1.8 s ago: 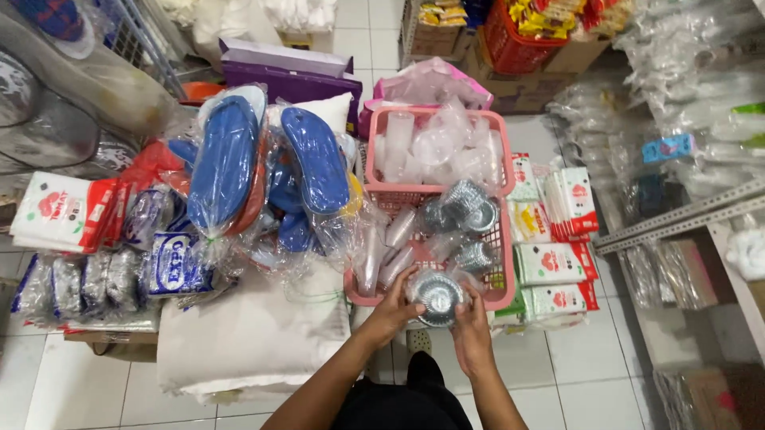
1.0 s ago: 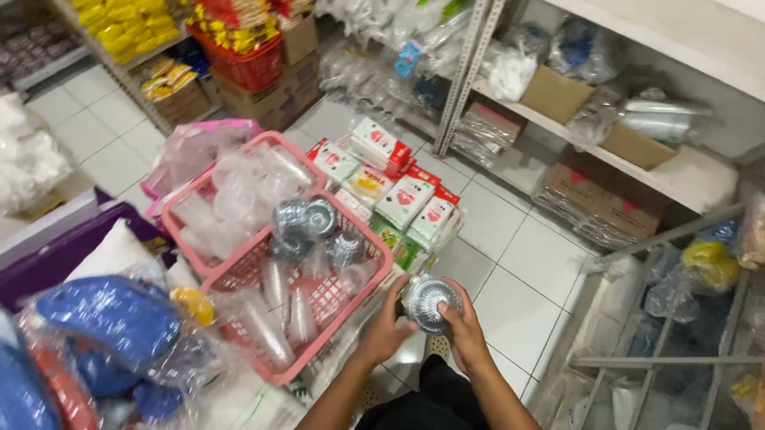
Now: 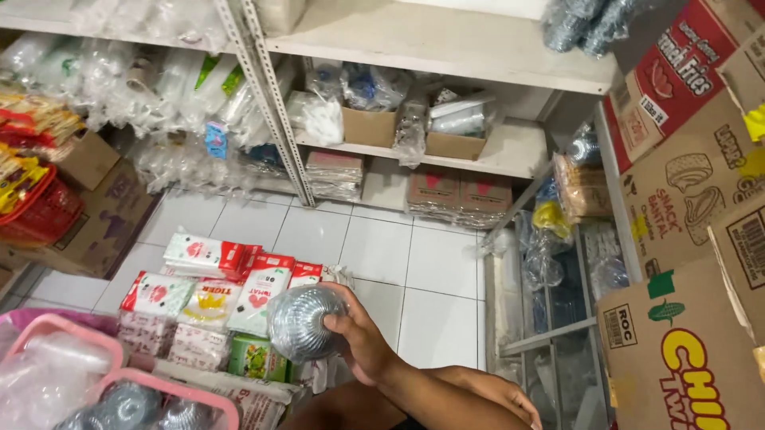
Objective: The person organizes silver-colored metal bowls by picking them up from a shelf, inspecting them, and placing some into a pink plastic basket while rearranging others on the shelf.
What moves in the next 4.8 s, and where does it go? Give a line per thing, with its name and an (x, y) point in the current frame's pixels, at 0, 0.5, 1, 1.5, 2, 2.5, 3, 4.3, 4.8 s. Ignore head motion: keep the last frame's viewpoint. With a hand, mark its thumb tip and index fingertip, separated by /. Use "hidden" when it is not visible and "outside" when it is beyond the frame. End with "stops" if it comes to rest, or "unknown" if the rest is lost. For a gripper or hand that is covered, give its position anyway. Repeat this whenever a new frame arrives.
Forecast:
wrapped stack of silver foil bowls: (307, 322) (348, 232) (390, 149) (484, 127) (522, 86) (577, 6) hidden hidden hidden
left hand: (526, 415)/outside (513, 351)/(506, 364) (478, 227)/(466, 233) (468, 126)/(468, 115) (517, 98)/(505, 78) (568, 24)/outside outside outside outside
right hand: (329, 319)/(319, 290) (367, 224)/(358, 216) (411, 144)/(405, 138) (504, 123)/(494, 125) (523, 92)/(538, 84) (578, 10)/outside outside outside outside

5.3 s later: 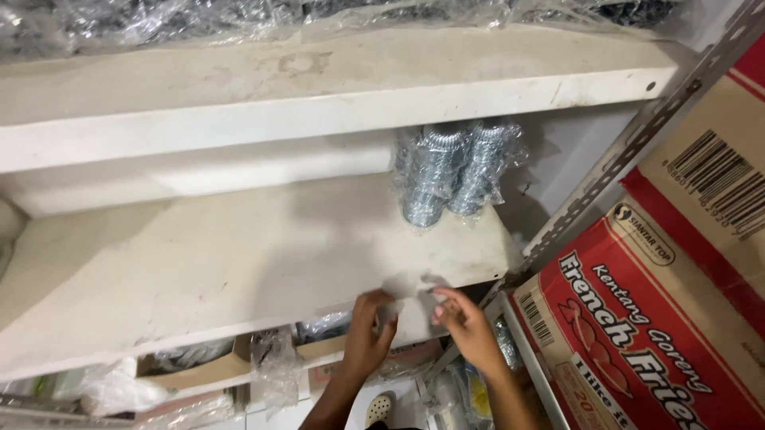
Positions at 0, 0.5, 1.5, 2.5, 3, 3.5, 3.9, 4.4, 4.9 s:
left hand: (393, 317)/(389, 300) outside/(372, 414) outside unknown
right hand: (437, 314)/(434, 294) outside/(389, 406) outside unknown

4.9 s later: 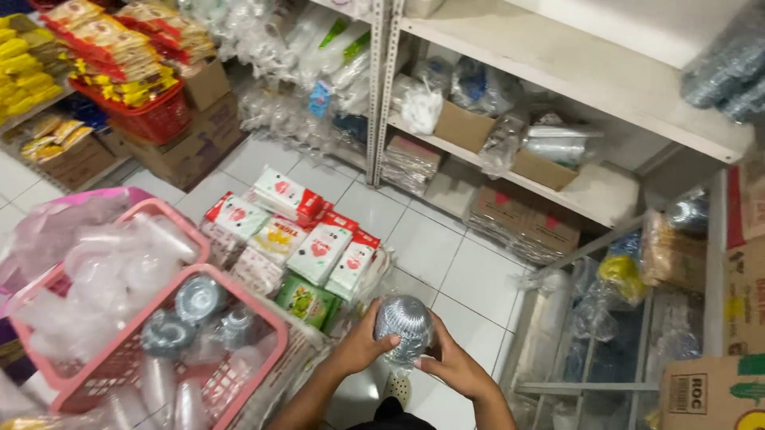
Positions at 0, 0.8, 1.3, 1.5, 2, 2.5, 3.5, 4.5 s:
wrapped stack of silver foil bowls: (403, 326) (519, 263) (506, 198) (518, 169) (547, 150) (593, 131) outside hidden
left hand: (399, 340)/(384, 299) (514, 277)/(502, 237) (501, 203)/(492, 181) (509, 175)/(502, 157) (533, 156)/(531, 144) (582, 140)/(577, 121) outside outside
right hand: (415, 360)/(419, 308) (514, 284)/(533, 259) (505, 211)/(520, 198) (515, 183)/(532, 173) (546, 158)/(558, 156) (592, 138)/(607, 137) outside outside

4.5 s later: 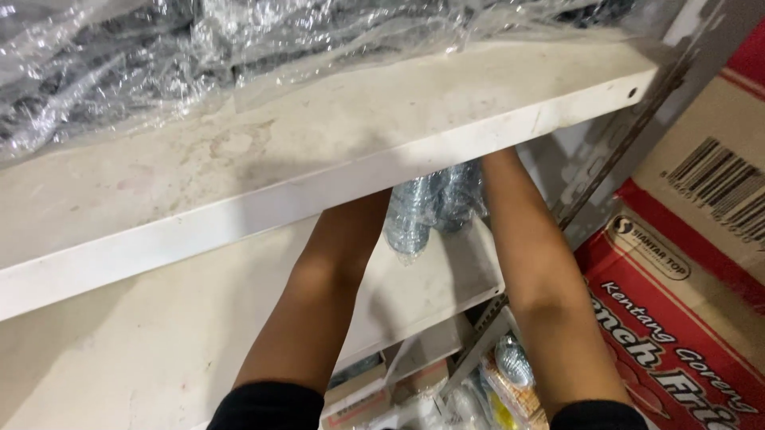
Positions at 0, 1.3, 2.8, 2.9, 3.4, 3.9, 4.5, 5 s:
left hand: (409, 125)/(392, 92) outside outside outside outside outside unknown
right hand: (466, 105)/(483, 81) outside outside outside outside outside unknown

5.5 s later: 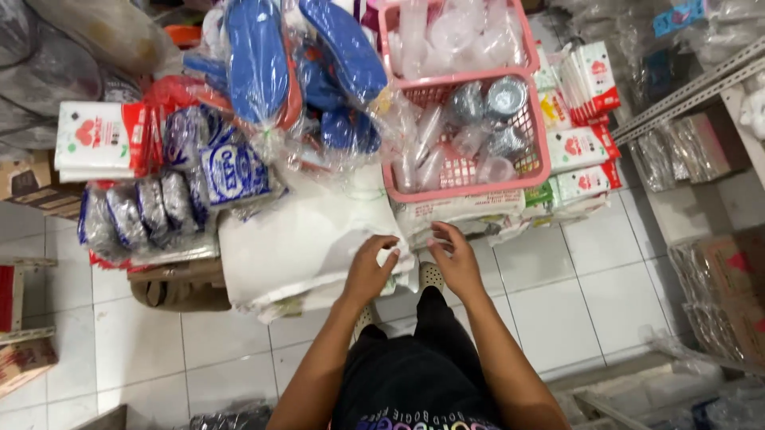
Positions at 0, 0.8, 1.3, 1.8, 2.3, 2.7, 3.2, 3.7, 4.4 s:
wrapped stack of silver foil bowls: (467, 103) (465, 96) (477, 139) (562, 232) (618, 282) (683, 312) (717, 333) (746, 318) outside
left hand: (395, 251)/(395, 239) (449, 140)/(450, 135) (445, 144)/(442, 141) (557, 227)/(556, 210) (622, 276)/(620, 261) (660, 326)/(683, 283) (690, 343)/(717, 307) (724, 330)/(735, 294) outside
right hand: (429, 241)/(432, 223) (461, 123)/(454, 115) (509, 145)/(497, 146) (552, 241)/(584, 236) (581, 284)/(645, 284) (645, 311)/(701, 319) (665, 331)/(739, 346) (703, 315)/outside outside

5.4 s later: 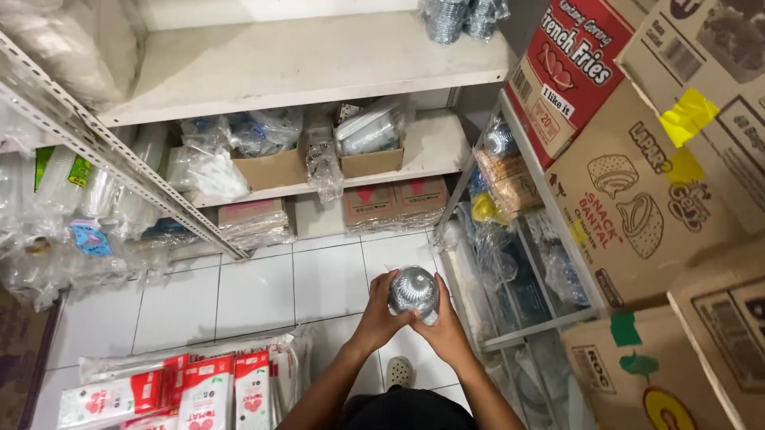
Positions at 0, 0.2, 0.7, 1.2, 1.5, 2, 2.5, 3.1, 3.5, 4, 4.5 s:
wrapped stack of silver foil bowls: (414, 293) (415, 291) (416, 268) (416, 173) (446, 107) outside outside hidden hidden hidden hidden
left hand: (417, 313)/(395, 269) (418, 312)/(396, 271) (417, 286)/(398, 249) (413, 189)/(399, 154) (439, 125)/(425, 93) outside outside outside (412, 111)/(399, 98) (316, 299)/(303, 295) outside
right hand: (409, 316)/(437, 273) (413, 314)/(438, 270) (414, 290)/(438, 251) (411, 190)/(441, 165) (437, 129)/(469, 99) outside outside (496, 1)/outside (430, 97)/(432, 87) (334, 270)/(319, 261) outside

